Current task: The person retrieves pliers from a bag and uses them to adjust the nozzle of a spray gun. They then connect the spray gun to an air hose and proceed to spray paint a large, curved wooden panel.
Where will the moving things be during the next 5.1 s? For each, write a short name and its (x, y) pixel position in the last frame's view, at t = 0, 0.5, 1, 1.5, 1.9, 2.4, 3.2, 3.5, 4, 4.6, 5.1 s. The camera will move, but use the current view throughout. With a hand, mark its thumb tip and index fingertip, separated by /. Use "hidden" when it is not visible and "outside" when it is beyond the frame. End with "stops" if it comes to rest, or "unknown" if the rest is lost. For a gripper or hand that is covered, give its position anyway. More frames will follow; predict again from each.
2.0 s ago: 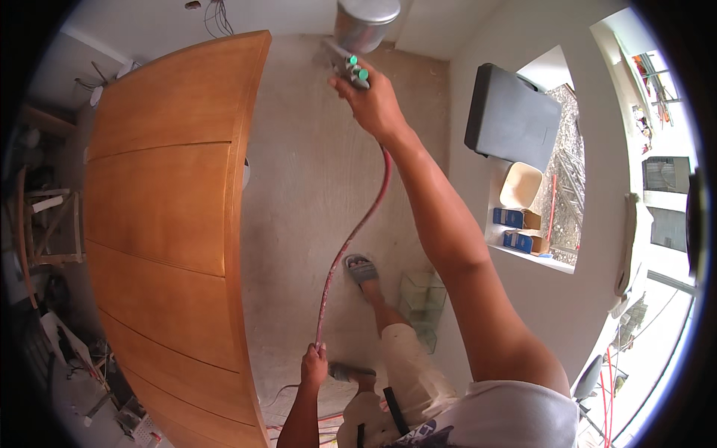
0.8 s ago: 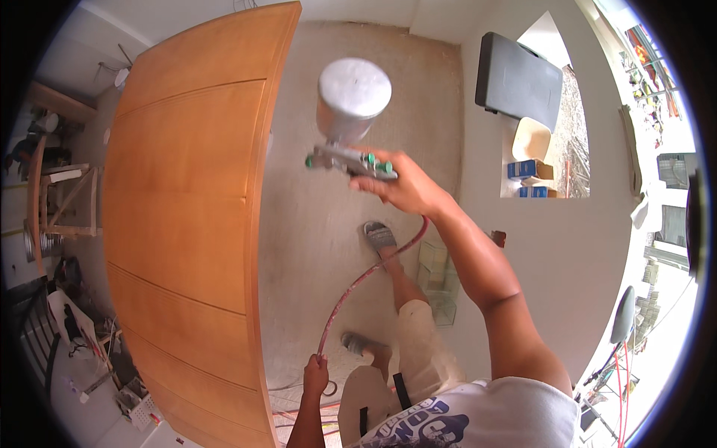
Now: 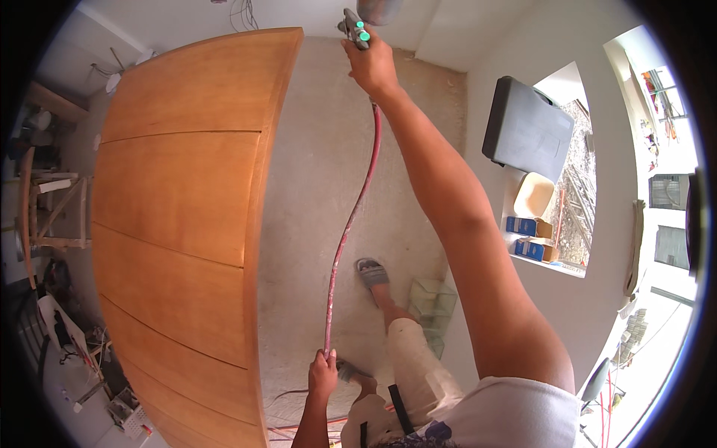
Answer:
silver spray gun with paint cup: (361, 22) (343, 272) (325, 383) (330, 361) outside (319, 440) outside outside outside outside outside
red air hose: (347, 230) (345, 351) (356, 402) (346, 388) (348, 435) (340, 436) outside outside outside outside outside
left hand: (334, 352)/(329, 358) (311, 420)/(308, 423) outside outside outside outside outside outside outside outside outside
right hand: (344, 42)/(356, 31) (334, 314)/(337, 281) (329, 404)/(326, 386) (318, 376)/(321, 359) outside (315, 446)/(313, 435) outside outside outside outside outside

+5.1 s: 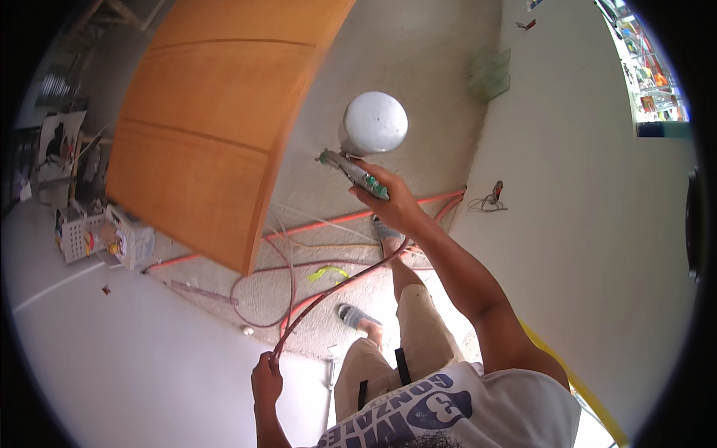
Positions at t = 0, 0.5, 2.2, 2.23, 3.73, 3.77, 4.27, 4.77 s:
silver spray gun with paint cup: (362, 151) (298, 327) (114, 392) (108, 385) hidden hidden hidden hidden
red air hose: (334, 289) (327, 360) (150, 398) (146, 389) hidden hidden hidden hidden
left hand: (275, 361)/(272, 357) (290, 412)/(288, 408) (92, 401)/(94, 403) (88, 393)/(90, 395) unknown
right hand: (354, 191)/(351, 161) (318, 352)/(302, 331) (138, 422)/(134, 404) (130, 416)/(126, 396) unknown

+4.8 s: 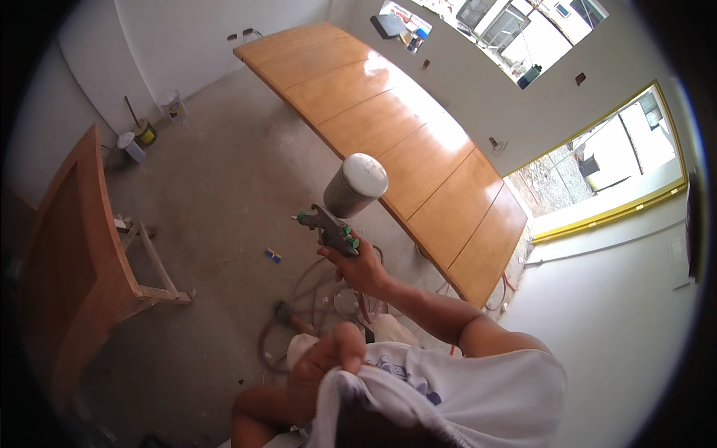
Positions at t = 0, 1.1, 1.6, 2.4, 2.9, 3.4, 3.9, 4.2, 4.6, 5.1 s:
silver spray gun with paint cup: (341, 214) (350, 168) (382, 91) (452, 73) (386, 143) (353, 111) (344, 94) (348, 97) (352, 151) (411, 280)
red air hose: (362, 302) (368, 292) (355, 230) (311, 289) (298, 127) (300, 100) (299, 85) (301, 87) (319, 119) (369, 200)
left hand: (375, 407)/(393, 397) (369, 279)/(365, 258) (354, 241)/(345, 242) (238, 219)/(241, 221) (284, 159)/(289, 154) (307, 115)/(311, 105) (302, 117)/(311, 110) (271, 149)/(271, 152) (272, 153)/(270, 155) (358, 200)/(357, 203)
right hand: (324, 251)/(326, 234) (328, 211)/(334, 180) (359, 105)/(361, 107) (419, 82)/(432, 98) (349, 144)/(358, 148) (317, 108)/(340, 115) (314, 88)/(335, 99) (320, 92)/(334, 102) (321, 138)/(330, 148) (382, 259)/(397, 269)

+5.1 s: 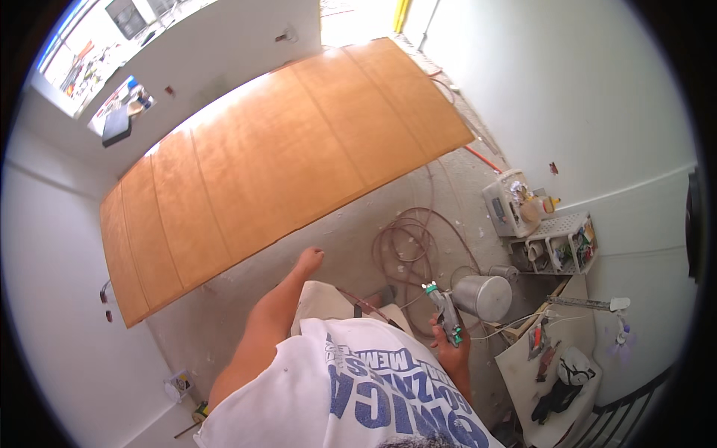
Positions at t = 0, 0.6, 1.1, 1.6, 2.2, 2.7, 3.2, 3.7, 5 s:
silver spray gun with paint cup: (460, 307) (522, 240) (550, 153) (540, 107) (520, 71) (494, 78) (487, 66) (484, 28) outside
red air hose: (370, 306) (499, 243) (528, 164) (530, 117) (539, 93) (515, 87) (515, 74) (517, 50) (466, 0)
left hand: (324, 253)/(324, 251) (471, 194)/(469, 197) (475, 133)/(470, 132) (473, 107)/(468, 108) (478, 128)/(473, 133) (486, 172)/(482, 178) (496, 142)/(493, 147) (505, 132)/(502, 137) outside
right hand: (436, 327)/(444, 310) (511, 258)/(517, 240) (547, 167)/(546, 153) (545, 119)/(538, 108) (526, 79)/(518, 75) (509, 84)/(499, 82) (502, 71)/(491, 70) (495, 35)/(484, 32) outside

